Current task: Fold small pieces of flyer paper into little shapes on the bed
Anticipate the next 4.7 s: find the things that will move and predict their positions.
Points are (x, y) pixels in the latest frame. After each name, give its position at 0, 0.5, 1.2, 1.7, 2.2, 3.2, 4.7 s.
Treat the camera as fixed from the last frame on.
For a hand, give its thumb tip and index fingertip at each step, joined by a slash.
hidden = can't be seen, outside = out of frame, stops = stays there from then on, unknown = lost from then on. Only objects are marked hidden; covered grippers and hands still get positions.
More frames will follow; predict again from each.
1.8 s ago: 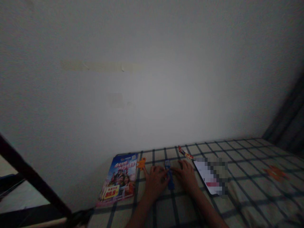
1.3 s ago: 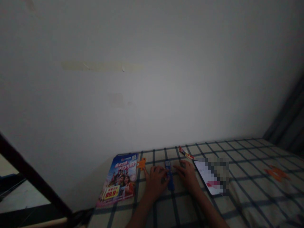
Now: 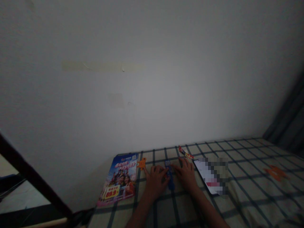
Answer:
right hand: (176, 170)/(171, 164) (174, 168)/(171, 164) (174, 168)/(170, 163) (175, 166)/(171, 160) (173, 167)/(171, 160) (174, 165)/(173, 164) (174, 173)/(173, 164)

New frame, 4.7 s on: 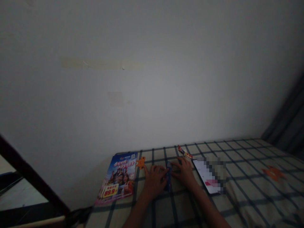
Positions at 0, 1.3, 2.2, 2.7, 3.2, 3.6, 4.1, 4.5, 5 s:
small folded piece of blue flyer paper: (169, 176) (167, 170) (167, 170) (168, 170) (167, 170) (167, 172) stops
left hand: (168, 178)/(170, 170) (165, 172)/(166, 168) (165, 173)/(166, 168) (165, 173)/(166, 168) (166, 173)/(166, 168) (165, 174)/(165, 167) (167, 177)/(167, 171) stops
right hand: (173, 173)/(172, 163) (170, 172)/(169, 164) (170, 181)/(169, 164) (170, 188)/(169, 164) (169, 179)/(169, 165) (171, 186)/(170, 166) (174, 178)/(172, 177) (173, 178)/(171, 177) (172, 169)/(171, 169)

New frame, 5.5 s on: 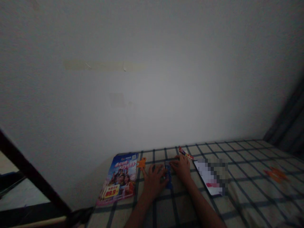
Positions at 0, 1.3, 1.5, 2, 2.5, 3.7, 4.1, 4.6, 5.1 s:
right hand: (172, 163)/(171, 163) (173, 171)/(170, 164) (173, 174)/(170, 167) (174, 185)/(171, 172) (173, 177)/(172, 174) (177, 182)/(173, 178) (175, 181)/(172, 179) (174, 170)/(172, 168) (173, 164)/(171, 162)

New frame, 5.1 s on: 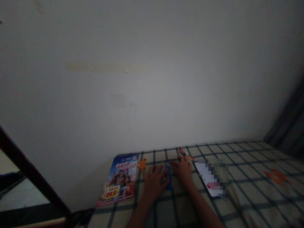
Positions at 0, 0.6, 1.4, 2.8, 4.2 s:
right hand: (174, 165)/(172, 162) (172, 168)/(170, 164) (174, 182)/(172, 169) (175, 174)/(173, 173) (174, 173)/(173, 166)

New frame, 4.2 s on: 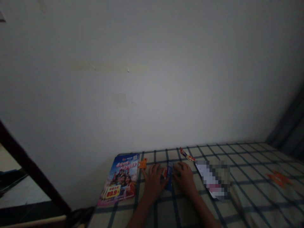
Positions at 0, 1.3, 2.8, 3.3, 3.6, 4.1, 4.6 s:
small folded piece of blue flyer paper: (169, 175) (172, 168) (172, 170) stops

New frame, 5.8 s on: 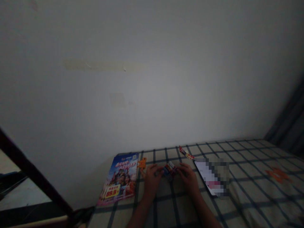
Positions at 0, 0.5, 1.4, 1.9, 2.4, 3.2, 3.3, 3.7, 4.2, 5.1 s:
small folded piece of blue flyer paper: (171, 170) (170, 170) (170, 172) (167, 178) (166, 181) (171, 172) stops
right hand: (178, 169)/(177, 169) (177, 170)/(177, 169) (177, 170)/(176, 168) (175, 173)/(174, 173) (173, 174)/(173, 175) (177, 170)/(176, 170) (178, 169)/(177, 169) (173, 174)/(175, 168) (174, 173)/(176, 170) (174, 175)/(175, 167)

